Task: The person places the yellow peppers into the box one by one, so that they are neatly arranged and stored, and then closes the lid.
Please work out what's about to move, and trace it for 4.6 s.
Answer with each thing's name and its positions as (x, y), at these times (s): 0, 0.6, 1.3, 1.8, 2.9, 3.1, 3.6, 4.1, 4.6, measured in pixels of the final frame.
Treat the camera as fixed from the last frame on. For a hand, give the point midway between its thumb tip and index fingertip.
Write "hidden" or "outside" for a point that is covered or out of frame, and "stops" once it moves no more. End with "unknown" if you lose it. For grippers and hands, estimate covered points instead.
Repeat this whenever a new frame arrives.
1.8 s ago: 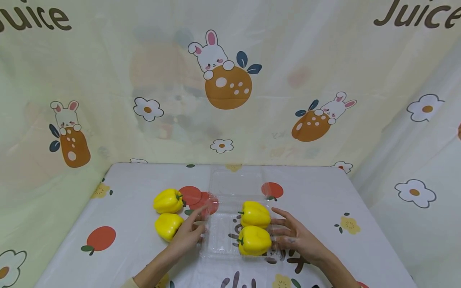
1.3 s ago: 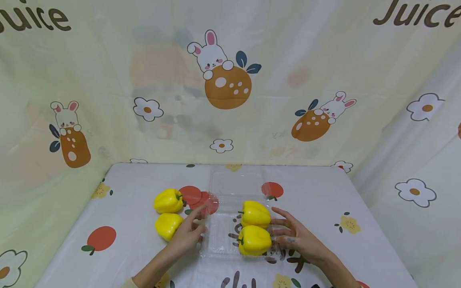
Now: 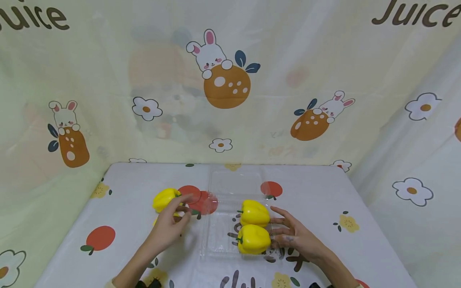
left hand: (202, 202) (191, 203) (186, 207) (185, 210) (186, 221) (186, 220) (187, 221) (188, 220) (190, 218)

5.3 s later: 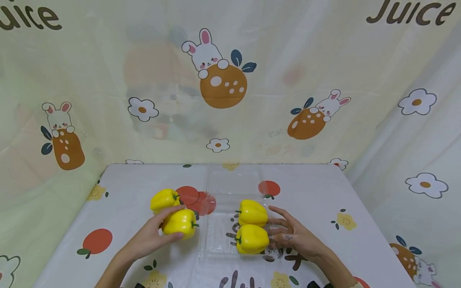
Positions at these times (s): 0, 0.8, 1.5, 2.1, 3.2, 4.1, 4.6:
yellow bell pepper: (180, 224) (192, 227) (206, 229) (213, 230) (218, 232) (220, 234) (220, 235)
left hand: (195, 217) (208, 218) (221, 220) (228, 222) (233, 224) (234, 227) (235, 229)

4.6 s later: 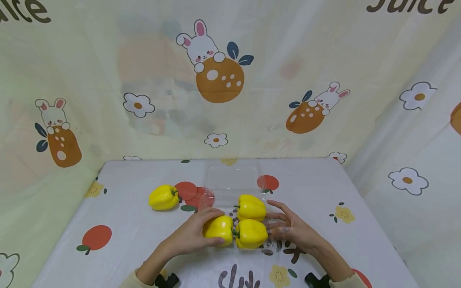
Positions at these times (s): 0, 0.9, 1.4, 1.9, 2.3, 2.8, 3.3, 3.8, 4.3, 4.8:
left hand: (234, 224) (234, 228) (234, 228) (235, 226) (233, 220) (222, 210) (210, 201) (202, 194) (190, 187) (184, 186)

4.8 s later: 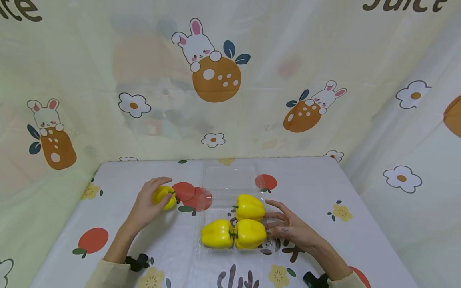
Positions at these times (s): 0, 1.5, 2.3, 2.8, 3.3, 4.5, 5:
yellow bell pepper: (163, 198) (161, 199) (162, 199) (165, 201) (170, 201) (182, 202) (187, 204)
left hand: (181, 187) (174, 190) (174, 190) (178, 191) (183, 192) (195, 193) (201, 194)

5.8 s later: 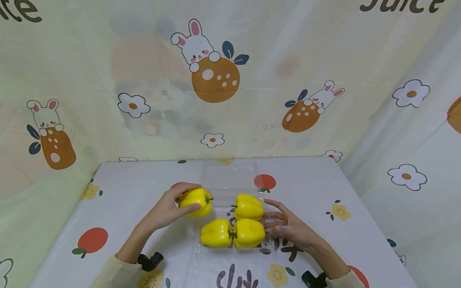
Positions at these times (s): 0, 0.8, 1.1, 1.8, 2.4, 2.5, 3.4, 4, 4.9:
yellow bell pepper: (196, 202) (204, 204) (206, 205) (212, 205) (215, 204) stops
left hand: (210, 196) (218, 196) (220, 197) (226, 197) (230, 197) stops

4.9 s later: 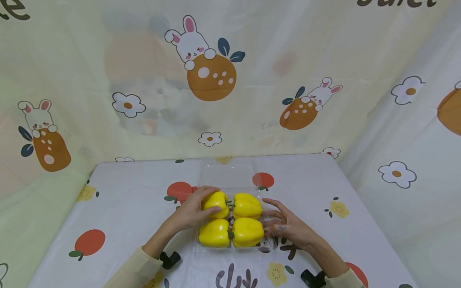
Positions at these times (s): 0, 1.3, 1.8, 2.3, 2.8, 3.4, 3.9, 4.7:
left hand: (230, 198) (230, 203) (230, 204) (230, 204) (229, 205) (211, 185) (203, 181) (203, 179)

